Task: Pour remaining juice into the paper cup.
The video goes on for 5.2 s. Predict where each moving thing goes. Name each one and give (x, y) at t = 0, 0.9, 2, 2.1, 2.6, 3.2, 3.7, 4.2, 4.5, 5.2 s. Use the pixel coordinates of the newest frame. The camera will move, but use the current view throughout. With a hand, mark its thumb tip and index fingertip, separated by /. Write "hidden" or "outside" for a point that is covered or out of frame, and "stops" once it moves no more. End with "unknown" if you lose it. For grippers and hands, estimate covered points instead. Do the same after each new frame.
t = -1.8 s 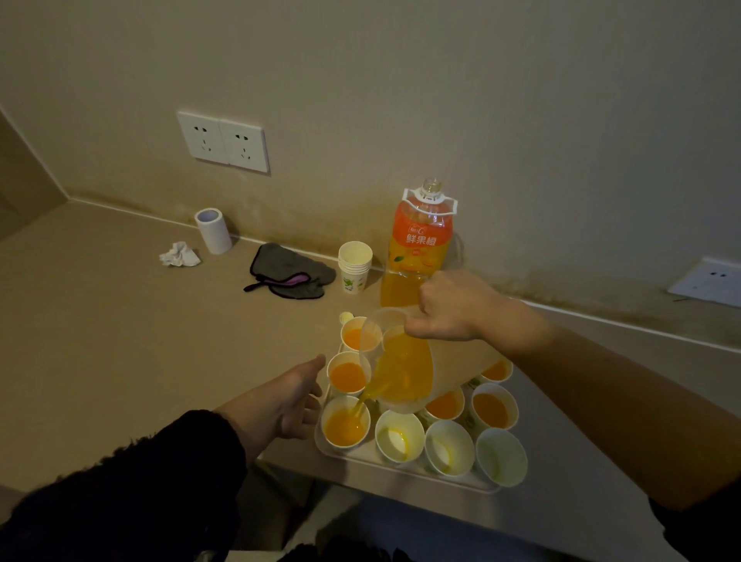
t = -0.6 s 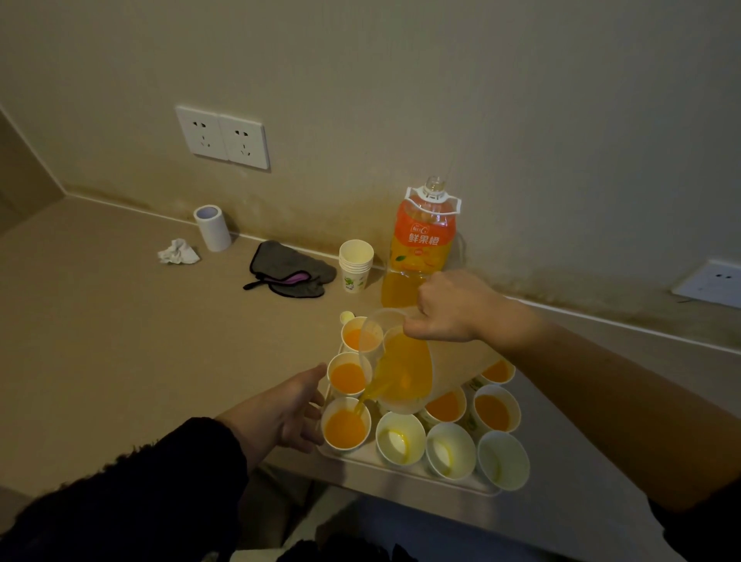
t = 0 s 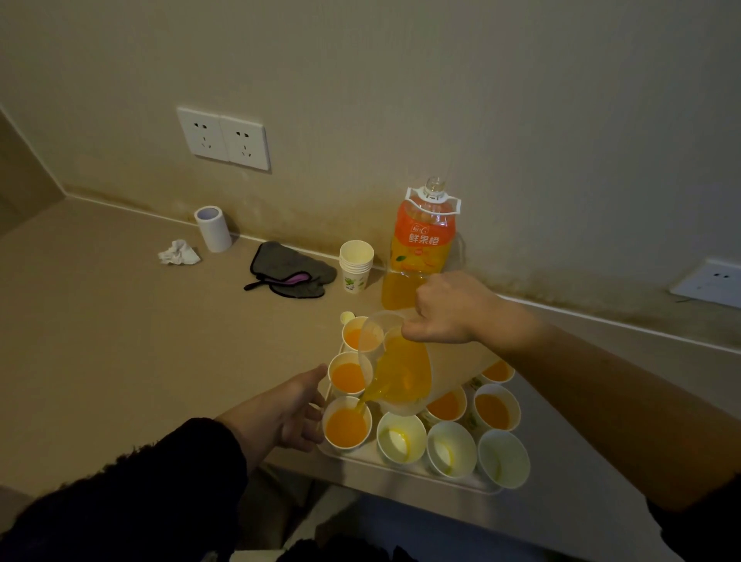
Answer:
translucent plastic pitcher: (426, 363) (429, 354) (548, 359) (554, 378) (505, 467) (503, 498) (514, 500) (512, 493) (508, 489) (507, 488)
left hand: (327, 365)/(326, 407) (325, 334)/(345, 376) (392, 298)/(419, 330) (394, 301)/(420, 333) (374, 311)/(404, 345) (374, 321)/(407, 352) (371, 335)/(404, 364) (366, 335)/(399, 363) (366, 337)/(397, 365) (370, 341)/(400, 370)
right hand: (392, 321)/(438, 319) (403, 310)/(447, 314) (567, 286)/(601, 324) (572, 302)/(598, 341) (515, 377)/(551, 428) (503, 403)/(535, 444) (500, 400)/(526, 433) (490, 397)/(511, 426) (482, 393)/(511, 429) (479, 396)/(505, 430)

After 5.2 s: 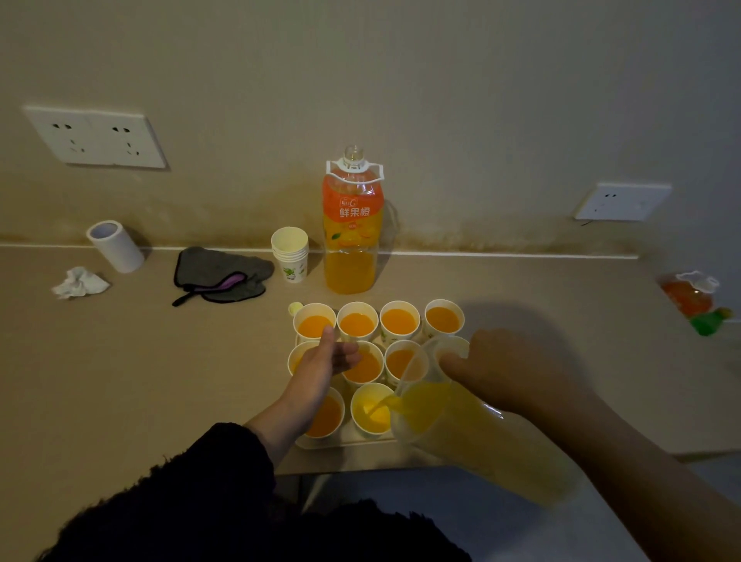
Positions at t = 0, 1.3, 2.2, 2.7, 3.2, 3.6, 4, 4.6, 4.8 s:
translucent plastic pitcher: (479, 425) (486, 427) (484, 423) (483, 421) (482, 420) (481, 420) (483, 417) (496, 400) (512, 403)
left hand: (323, 326)/(360, 347) (328, 327)/(363, 348) (330, 327)/(364, 349) (331, 326)/(365, 349) (331, 326)/(364, 349) (333, 328)/(367, 350) (340, 329)/(374, 353) (354, 326)/(384, 351) (363, 328)/(392, 352)
right hand: (439, 350)/(468, 374) (441, 348)/(467, 369) (441, 346)/(472, 368) (438, 346)/(464, 366) (437, 346)/(462, 366) (438, 346)/(462, 367) (447, 337)/(474, 366) (470, 320)/(491, 339) (484, 323)/(509, 341)

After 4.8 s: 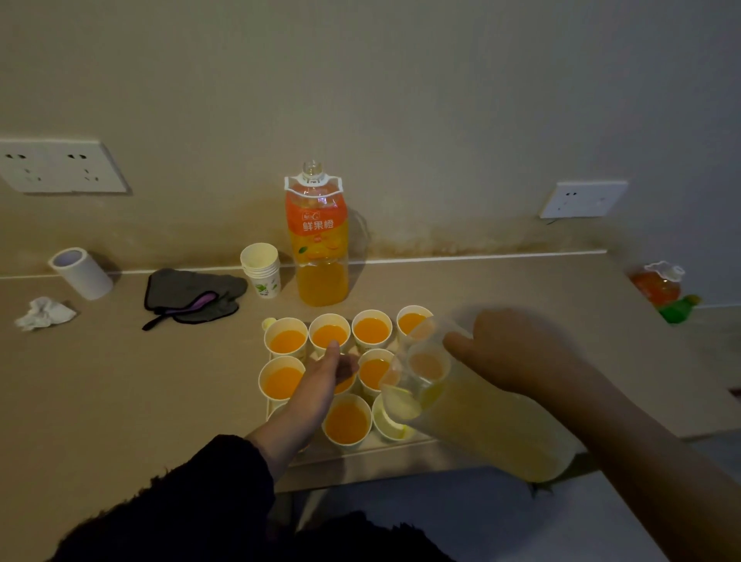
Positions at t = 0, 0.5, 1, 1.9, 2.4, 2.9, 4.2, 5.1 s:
translucent plastic pitcher: (472, 406) (499, 405) (502, 403) (496, 401) stops
left hand: (329, 341)/(360, 362) (343, 336)/(374, 356) stops
right hand: (440, 327)/(468, 343) (455, 330)/(475, 338) (452, 340)/(475, 346) (445, 341)/(477, 352) (444, 342)/(478, 352) (446, 345)/(481, 354) (443, 344)/(472, 349) (439, 344)/(466, 349)

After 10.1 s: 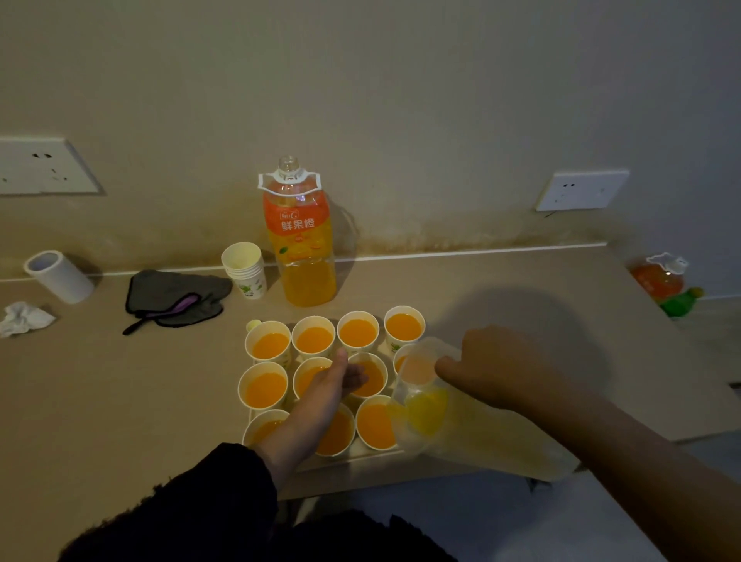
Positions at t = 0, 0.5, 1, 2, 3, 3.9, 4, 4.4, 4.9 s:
translucent plastic pitcher: (480, 415) (500, 414) (520, 419) stops
left hand: (338, 348)/(368, 368) (361, 344)/(387, 359) (365, 344)/(389, 360) (362, 346)/(386, 363) (360, 347)/(386, 366) stops
right hand: (431, 351)/(460, 358) (465, 342)/(488, 349) (483, 346)/(504, 351) (471, 344)/(493, 345) (470, 344)/(491, 342) stops

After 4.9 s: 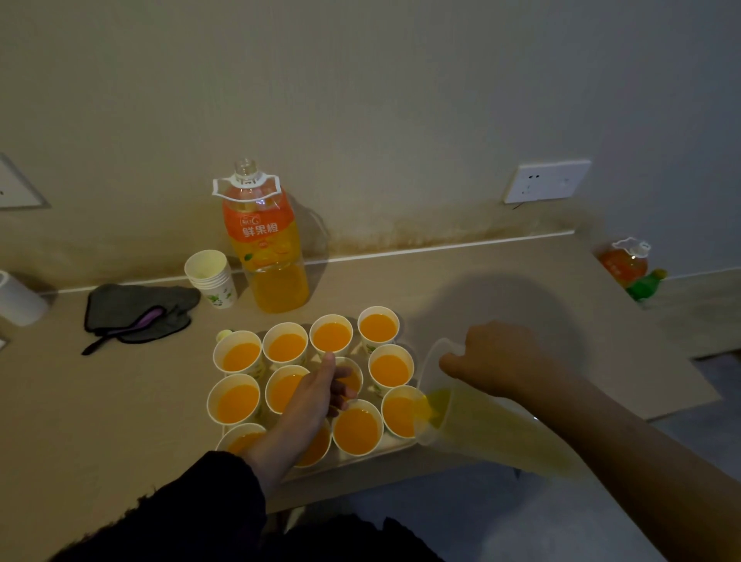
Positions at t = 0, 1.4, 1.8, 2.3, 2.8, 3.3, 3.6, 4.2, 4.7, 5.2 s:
translucent plastic pitcher: (493, 414) (491, 413) (489, 411) (492, 410) (455, 362) (425, 353) (415, 352) stops
left hand: (327, 351)/(355, 371) (326, 352)/(355, 372) (326, 351)/(354, 371) (328, 345)/(360, 364) (268, 323)/(310, 335) (208, 339)/(257, 344) (195, 346)/(244, 349) (189, 350)/(237, 353) stops
right hand: (436, 341)/(460, 338) (432, 342)/(457, 342) (431, 340)/(455, 337) (452, 341)/(474, 346) (429, 288)/(452, 290) (377, 292)/(406, 287) (364, 298)/(392, 290) (350, 307)/(380, 293) (347, 313)/(376, 298) (344, 316)/(376, 299)

